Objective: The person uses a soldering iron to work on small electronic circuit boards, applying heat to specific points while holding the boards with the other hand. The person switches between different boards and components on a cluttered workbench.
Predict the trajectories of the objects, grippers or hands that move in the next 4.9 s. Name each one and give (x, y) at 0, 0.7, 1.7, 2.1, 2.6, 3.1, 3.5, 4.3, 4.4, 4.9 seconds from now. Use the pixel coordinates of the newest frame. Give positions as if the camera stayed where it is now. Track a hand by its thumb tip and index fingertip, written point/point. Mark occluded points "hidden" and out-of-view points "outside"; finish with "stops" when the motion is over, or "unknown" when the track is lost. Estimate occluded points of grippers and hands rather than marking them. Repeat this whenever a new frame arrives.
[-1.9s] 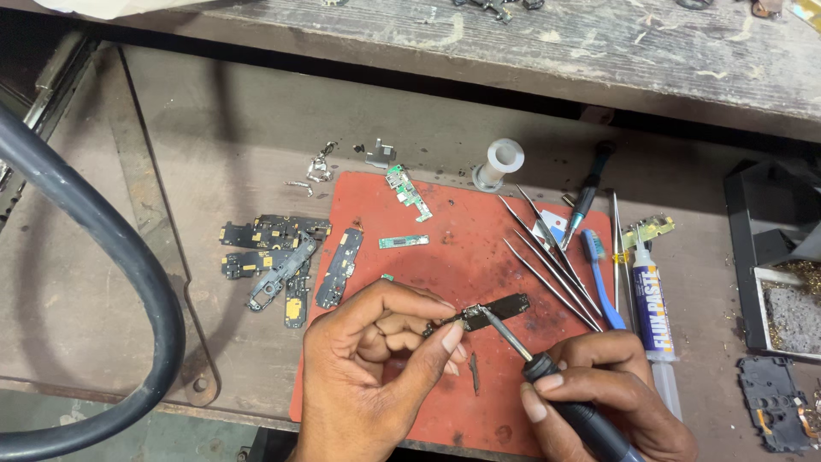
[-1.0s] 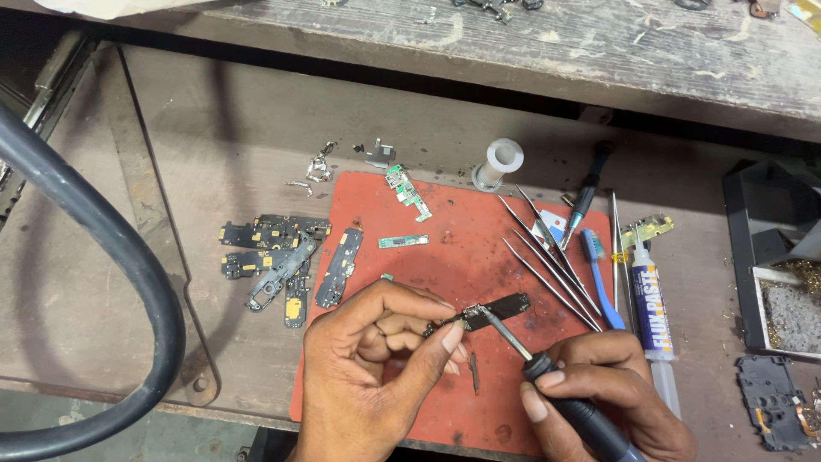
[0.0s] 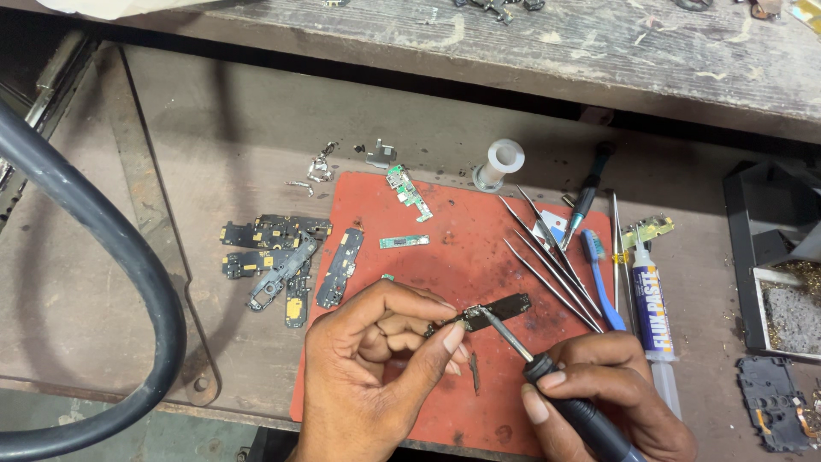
left hand: (453, 334)/(450, 317) (453, 336)/(448, 319) (454, 333)/(449, 315) (454, 334)/(451, 314) (455, 334)/(454, 296) (456, 335)/(454, 294) (458, 338)/(453, 295) (460, 339)/(453, 297) stops

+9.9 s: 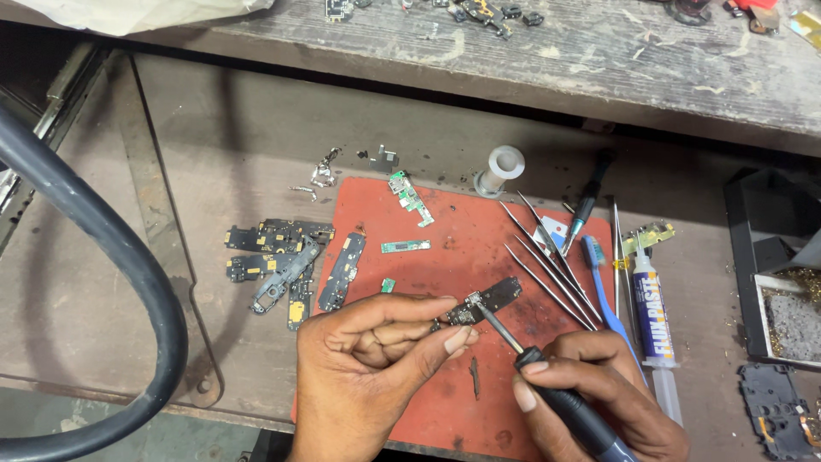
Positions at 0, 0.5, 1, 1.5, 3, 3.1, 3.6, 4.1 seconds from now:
soldering iron: (544, 375) (546, 375) (558, 378) stops
left hand: (450, 338)/(449, 305) (452, 341)/(452, 305) (449, 338)/(451, 285) (448, 336)/(451, 284) (448, 336)/(454, 282) stops
right hand: (520, 386)/(532, 369) (523, 388)/(535, 367) (535, 387)/(548, 372) (539, 387)/(550, 375) (549, 389)/(553, 376) (549, 390)/(553, 377) (555, 381)/(583, 359) (547, 384)/(583, 376)

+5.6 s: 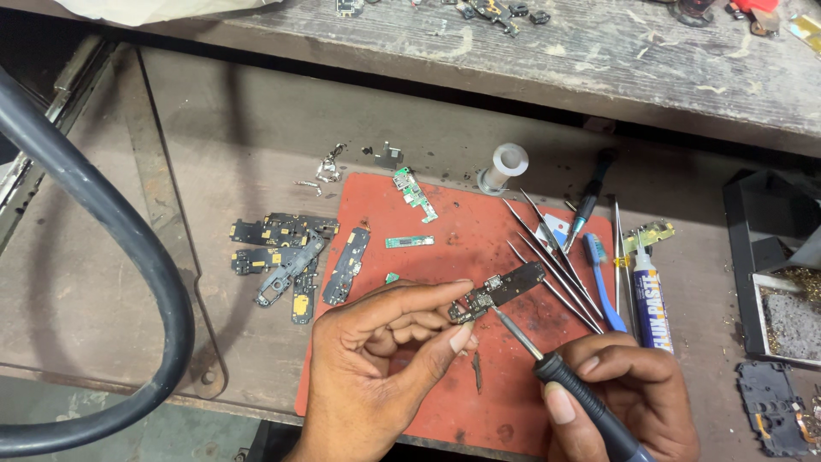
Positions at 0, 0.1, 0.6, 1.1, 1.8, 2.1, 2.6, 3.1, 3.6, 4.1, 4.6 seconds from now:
soldering iron: (564, 380) (568, 377) (587, 371) (581, 371) (565, 366) (559, 361) (561, 361) (569, 353) (572, 352) (573, 346) (575, 340)
long black circuit board: (496, 291) (496, 291) (487, 282) (413, 267) (387, 218) (400, 207) stops
grey-blue circuit board: (291, 269) (291, 269) (291, 269) (291, 269) (291, 269) (291, 269) hidden hidden hidden (288, 255) (264, 265)
left hand: (461, 338)/(462, 285) (461, 338)/(462, 285) (459, 335)/(456, 278) (403, 314)/(397, 274) (378, 258)/(363, 225) (393, 249)/(379, 215) (367, 247)/(343, 236) (309, 260)/(306, 231) (308, 261)/(295, 251) (266, 257)/(268, 221) (229, 254)/(246, 229)
right hand: (556, 382)/(591, 377) (563, 381)/(596, 372) (597, 372)/(608, 351) (588, 371)/(604, 346) (568, 363)/(583, 346) (560, 362)/(579, 343) (561, 354)/(581, 337) (578, 354)/(590, 337) (580, 351)/(593, 335) (580, 347)/(590, 330) (584, 339)/(595, 326)

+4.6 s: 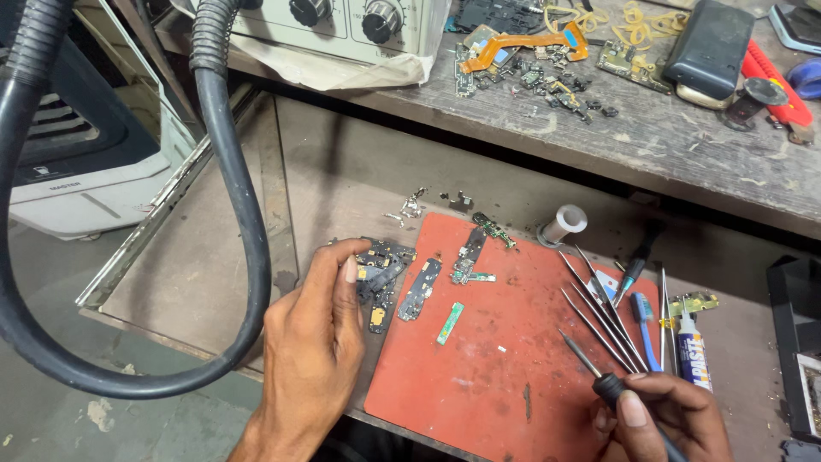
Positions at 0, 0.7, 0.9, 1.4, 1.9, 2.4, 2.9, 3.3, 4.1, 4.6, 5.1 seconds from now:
soldering iron: (620, 399) (619, 403) (620, 401) (615, 399) (613, 395) (610, 392) (608, 391) stops
left hand: (355, 268)/(365, 251) (444, 304)/(435, 286) (445, 303)/(445, 276) (465, 299)/(462, 283) (457, 304)/(464, 285) (469, 306)/(482, 275) (496, 325)/(499, 313) (483, 317)/(495, 287) (505, 345)/(510, 314) (532, 371)/(504, 351) (515, 345)/(517, 337)
right hand: (629, 399)/(640, 388) (626, 405)/(639, 392) (630, 404)/(641, 393) (620, 395)/(634, 387) (617, 393)/(631, 383) (618, 389)/(636, 380) (615, 387)/(636, 378) (613, 380)/(620, 376) (618, 382)/(635, 374) (613, 385)/(631, 378) (612, 383)/(630, 377)

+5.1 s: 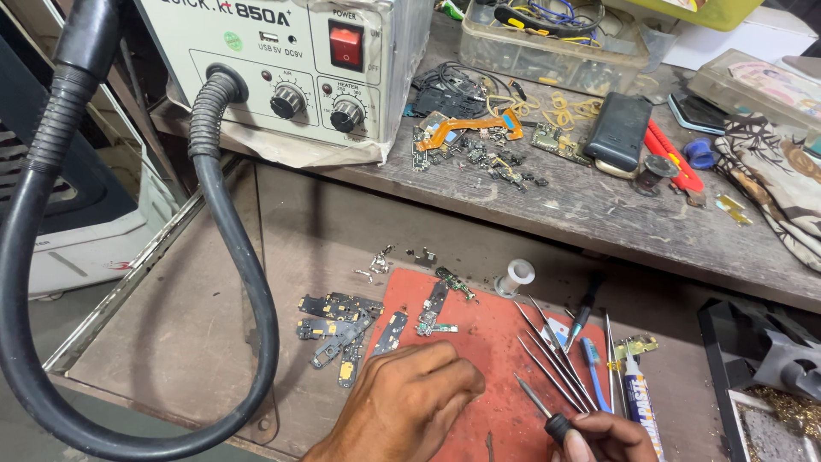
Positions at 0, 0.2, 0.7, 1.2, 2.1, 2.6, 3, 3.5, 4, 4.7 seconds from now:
soldering iron: (566, 436) (567, 437) (567, 436) (567, 435) (601, 458) outside outside outside outside outside
yellow-green circuit board: (636, 346) (636, 346) (636, 346) (636, 346) (636, 346) (636, 346) (636, 346) hidden hidden (584, 379)
left hand: (468, 395)/(469, 387) (480, 411)/(487, 396) (485, 401)/(480, 392) (482, 378)/(465, 377) (484, 378)/(483, 366) (516, 381)/(550, 354) (612, 372)/(641, 358) (669, 354)/(661, 340) (714, 358)/(703, 341) (564, 386)/(578, 361)
right hand: (573, 431)/(589, 423) (575, 430)/(590, 424) (571, 432)/(587, 423) (571, 432)/(588, 426) (621, 459)/(636, 459) outside outside outside outside outside

